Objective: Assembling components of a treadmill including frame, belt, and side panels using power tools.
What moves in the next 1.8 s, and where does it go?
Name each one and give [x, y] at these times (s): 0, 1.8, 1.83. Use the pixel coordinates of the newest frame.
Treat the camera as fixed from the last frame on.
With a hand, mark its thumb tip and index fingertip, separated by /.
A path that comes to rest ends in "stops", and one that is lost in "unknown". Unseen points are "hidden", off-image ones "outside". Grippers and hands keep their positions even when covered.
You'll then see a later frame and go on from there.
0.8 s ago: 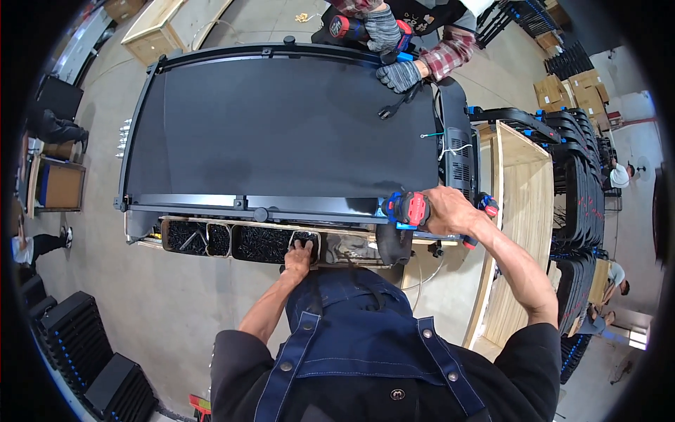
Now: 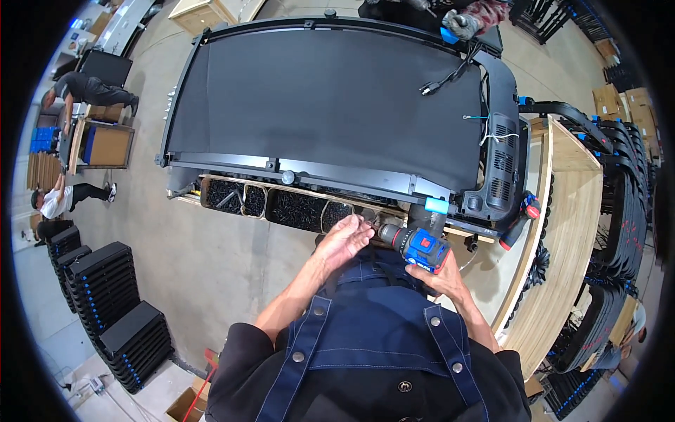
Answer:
blue and red cordless drill: [420, 243] [448, 197] [448, 197]
left hand: [354, 217]/[360, 219] [455, 198]/[454, 180] [455, 198]/[454, 180]
right hand: [410, 271]/[414, 253] [464, 221]/[464, 211] [462, 220]/[464, 209]

